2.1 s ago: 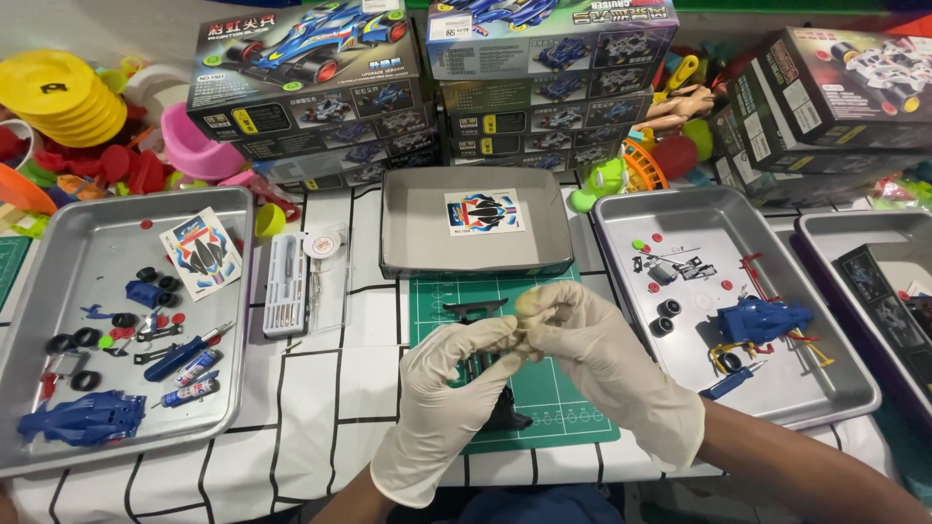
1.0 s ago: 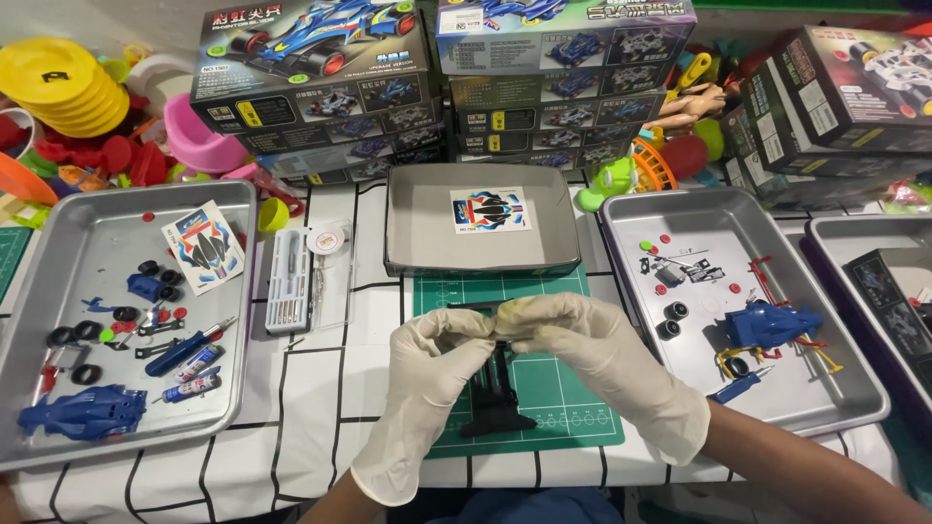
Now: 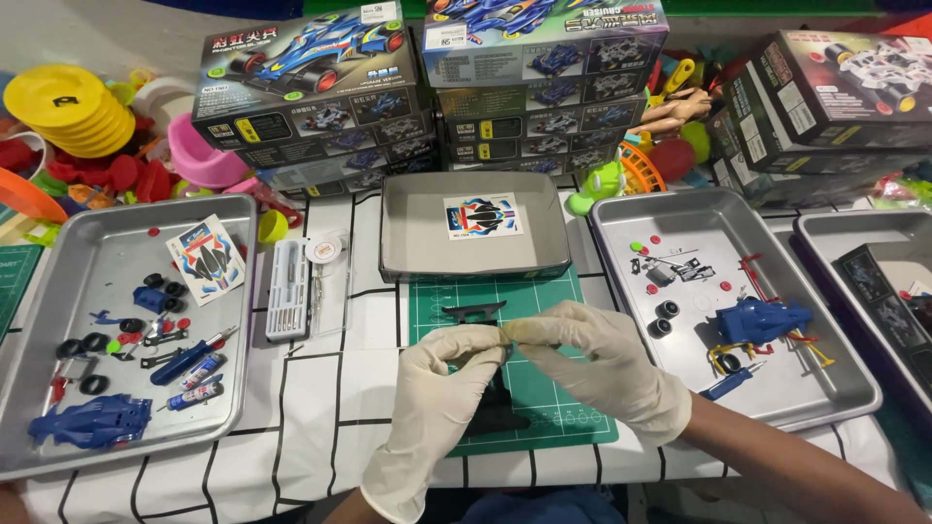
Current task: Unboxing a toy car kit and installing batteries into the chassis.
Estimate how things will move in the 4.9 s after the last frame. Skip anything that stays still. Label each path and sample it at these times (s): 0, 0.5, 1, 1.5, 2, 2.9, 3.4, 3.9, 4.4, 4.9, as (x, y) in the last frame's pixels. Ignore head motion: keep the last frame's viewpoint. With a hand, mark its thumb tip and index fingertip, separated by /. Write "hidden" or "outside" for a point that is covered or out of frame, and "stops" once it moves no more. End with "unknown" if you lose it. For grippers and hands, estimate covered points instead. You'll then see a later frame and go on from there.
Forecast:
black toy car chassis: (488, 376) (488, 376) (488, 376) (477, 356) (476, 362) stops
small metal battery contact: (505, 338) (513, 346) (502, 315) (475, 335) stops
left hand: (502, 351)/(506, 338) (514, 347)/(494, 303) (480, 337)/(470, 301) (480, 356)/(437, 291) (473, 361)/(443, 297) (474, 366)/(447, 305) stops
right hand: (522, 348)/(512, 329) (526, 354)/(533, 325) (511, 315)/(514, 300) (494, 330)/(492, 315) (490, 339)/(482, 331) (491, 339)/(485, 331) (497, 339)/(485, 344) (495, 337)/(481, 333) (492, 346)/(484, 343) (498, 334)/(483, 332)

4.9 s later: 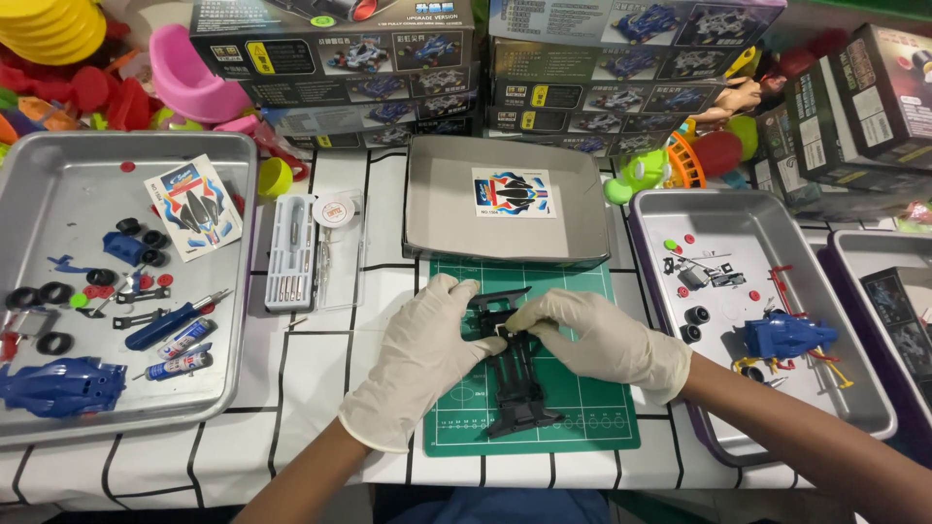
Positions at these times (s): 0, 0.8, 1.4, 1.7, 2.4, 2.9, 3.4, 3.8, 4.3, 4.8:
left hand: (503, 349)/(476, 286) (501, 361)/(462, 293) (490, 358)/(465, 300) (490, 358)/(463, 301) (491, 357)/(463, 307) (485, 353)/(463, 303) (477, 331)/(467, 320) (477, 331)/(468, 323) (473, 331)/(466, 308) (524, 458)/(477, 357)
right hand: (532, 325)/(518, 322) (559, 328)/(533, 320) (527, 332)/(506, 327) (519, 356)/(507, 330) (531, 329)/(516, 317) (523, 348)/(501, 334) (526, 349)/(500, 340) (528, 360)/(509, 336) (558, 327)/(541, 316) (581, 432)/(587, 393)

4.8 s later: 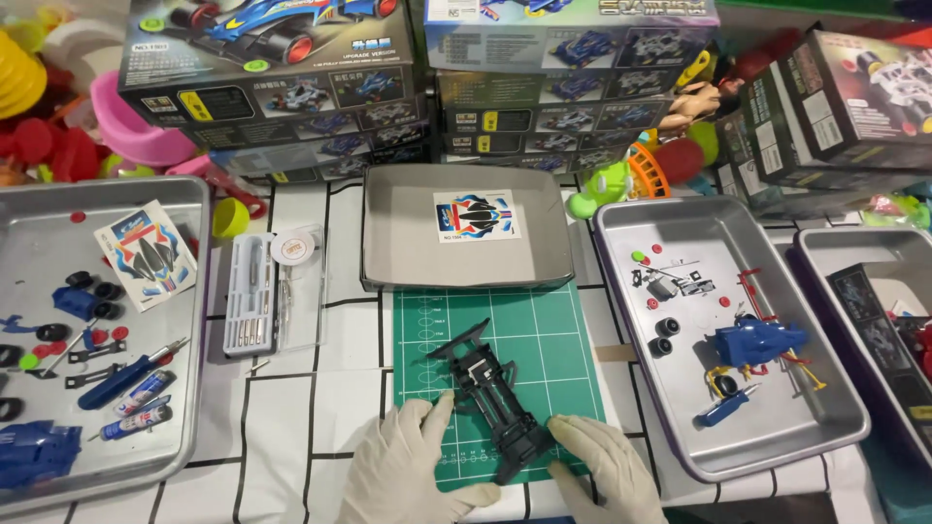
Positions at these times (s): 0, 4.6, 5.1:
blue toy car body shell: (757, 342) (757, 342) (700, 333)
right hand: (552, 458)/(554, 420) (722, 301)/(731, 298) (695, 310)/(688, 277)

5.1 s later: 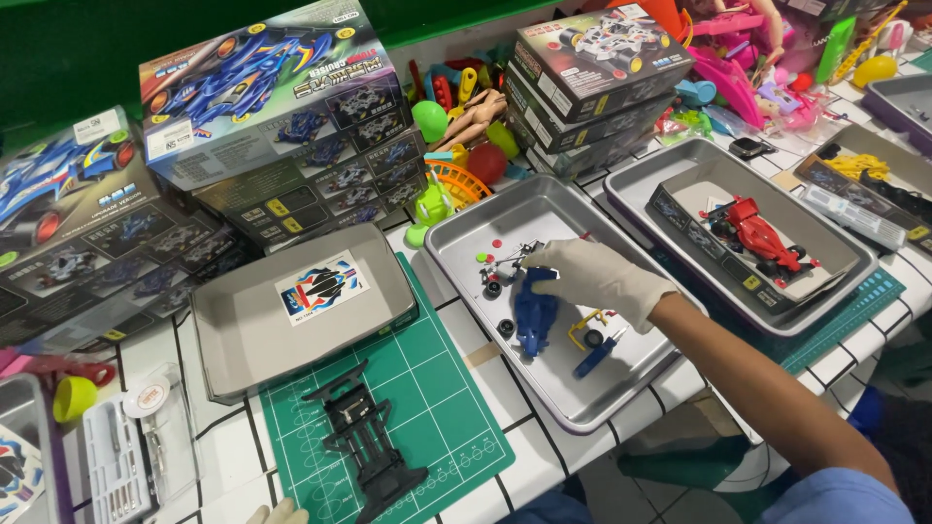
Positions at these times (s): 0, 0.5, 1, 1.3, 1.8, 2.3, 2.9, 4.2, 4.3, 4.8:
black toy car chassis: (363, 440) (363, 440) (363, 440) (365, 438) (367, 463) (386, 476) (378, 478) (387, 479) stops
tiny metal pin: hidden hidden hidden hidden (437, 436) (433, 415) (360, 435) hidden hidden hidden
right hand: (538, 287)/(523, 262) (580, 254)/(573, 262) (531, 324)/(507, 314) (490, 435)/(462, 418) (465, 434)/(443, 425) (452, 403)/(425, 402) (373, 427)/(354, 422) (383, 438)/(347, 444) (367, 460)/(352, 440) (371, 456)/(375, 448)

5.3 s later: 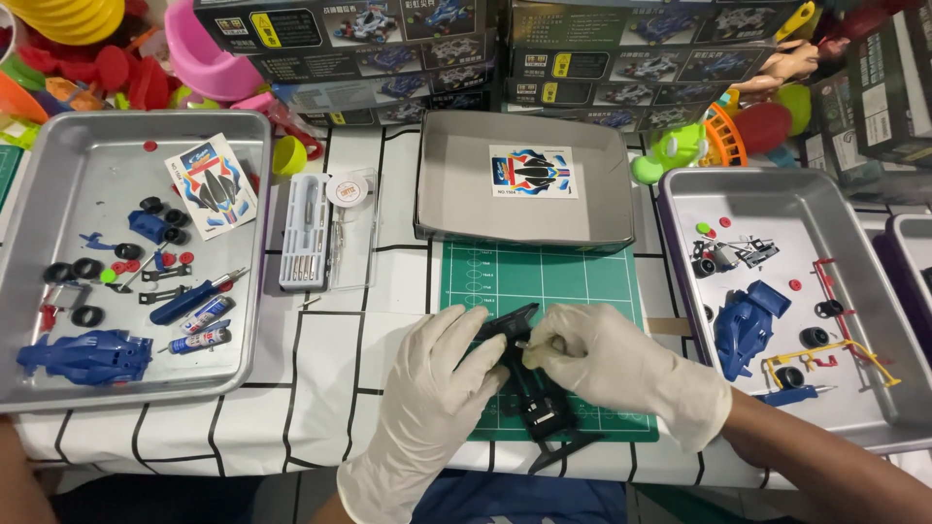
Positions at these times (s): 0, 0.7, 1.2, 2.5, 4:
black toy car chassis: (533, 386) (538, 388) (541, 387) (539, 389) outside
tiny metal pin: (521, 345) (539, 373) (522, 360) hidden hidden
left hand: (494, 354)/(496, 344) (534, 375)/(531, 373) (517, 362)/(516, 360) (519, 383)/(483, 313) (538, 349)/(531, 362)
right hand: (542, 353)/(535, 362) (543, 382)/(555, 404) (549, 345)/(535, 268) (533, 344)/(515, 316) (527, 348)/(508, 271)

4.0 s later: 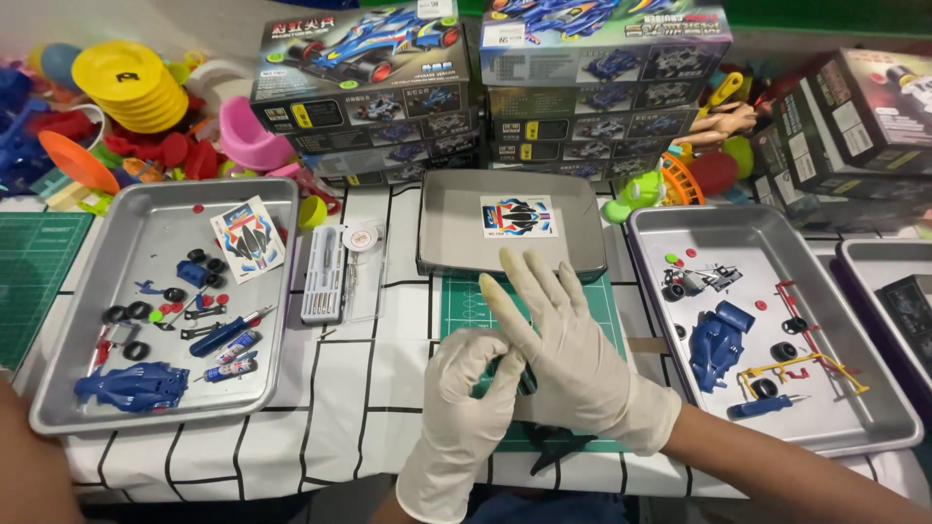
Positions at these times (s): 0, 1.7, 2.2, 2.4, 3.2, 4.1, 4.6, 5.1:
left hand: (516, 349)/(511, 360) (554, 384)/(565, 394) (563, 381)/(550, 397) (572, 386)/(549, 404) (553, 361)/(537, 378) (586, 361)/(590, 361) (578, 353)/(565, 377) (583, 361)/(584, 372)
right hand: (511, 356)/(488, 284) (541, 400)/(517, 332) (574, 331)/(517, 293) outside/(546, 320) (524, 502)/(542, 304) (617, 423)/(561, 311) (722, 443)/(571, 305) (754, 386)/(611, 293)

